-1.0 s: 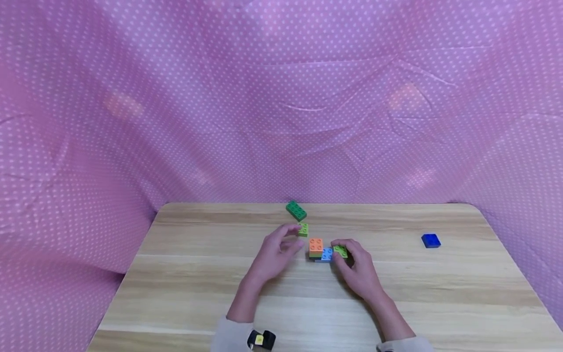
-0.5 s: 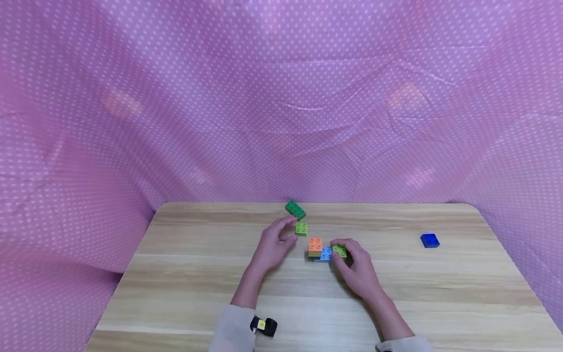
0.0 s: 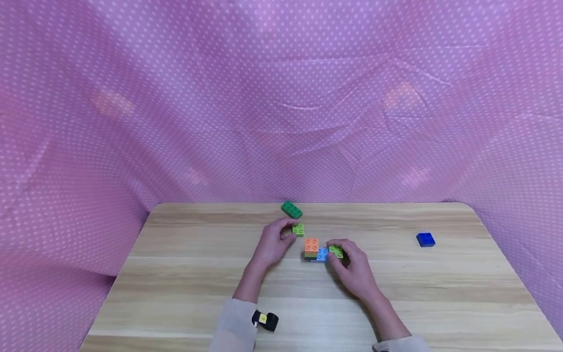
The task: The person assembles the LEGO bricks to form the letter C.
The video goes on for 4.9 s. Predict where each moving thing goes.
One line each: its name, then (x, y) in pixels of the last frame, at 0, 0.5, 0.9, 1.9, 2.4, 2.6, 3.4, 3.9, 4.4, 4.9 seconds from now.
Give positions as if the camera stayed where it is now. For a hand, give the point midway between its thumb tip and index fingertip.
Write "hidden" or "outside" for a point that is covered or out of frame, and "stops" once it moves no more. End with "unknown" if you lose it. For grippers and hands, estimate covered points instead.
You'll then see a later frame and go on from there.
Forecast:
lime green square brick: (298, 230) (298, 230) (295, 224) (312, 236) stops
left hand: (293, 228) (292, 227) (289, 223) (306, 234) (309, 233) (310, 230) (310, 233) stops

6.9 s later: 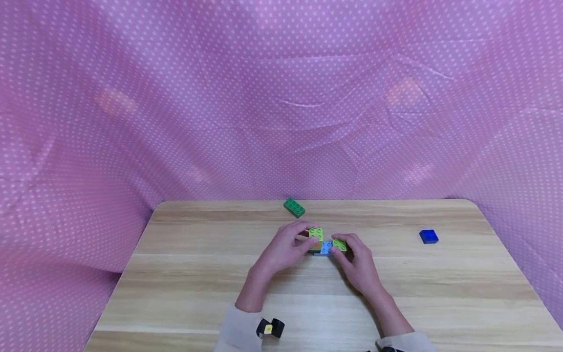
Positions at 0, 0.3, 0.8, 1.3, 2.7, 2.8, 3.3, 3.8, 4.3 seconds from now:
dark green rectangular brick: (294, 207) (294, 207) (294, 207) (295, 209) (324, 225) (326, 228) (328, 229) stops
left hand: (314, 233) (307, 229) (286, 212) (289, 206) (315, 225) (317, 227) (319, 228) stops

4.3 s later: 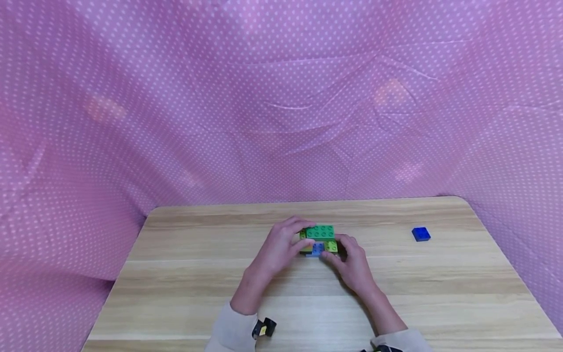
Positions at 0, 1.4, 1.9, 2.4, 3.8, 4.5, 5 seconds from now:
dark blue square brick: (421, 234) (421, 234) (421, 234) (418, 234) (368, 240) (337, 241) (338, 237)
right hand: (320, 245) (402, 225) (424, 229) (416, 232) (359, 238) (328, 239) (326, 236)

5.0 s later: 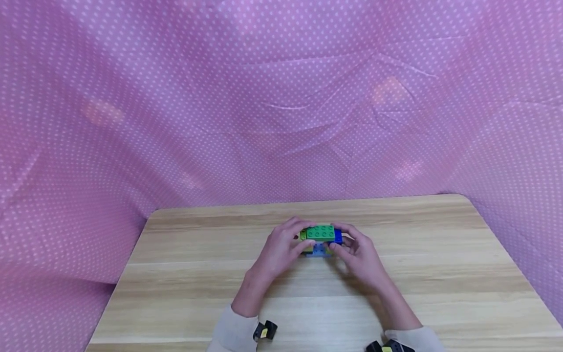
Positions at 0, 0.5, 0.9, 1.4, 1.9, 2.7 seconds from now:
dark blue square brick: (338, 237) (337, 238) (333, 241) (335, 237) (337, 239) (325, 242)
multicolored brick assembly: (318, 249) (319, 251) (318, 249) (318, 248) (320, 251) (311, 269)
left hand: (311, 232) (312, 233) (312, 233) (312, 232) (311, 234) (298, 238)

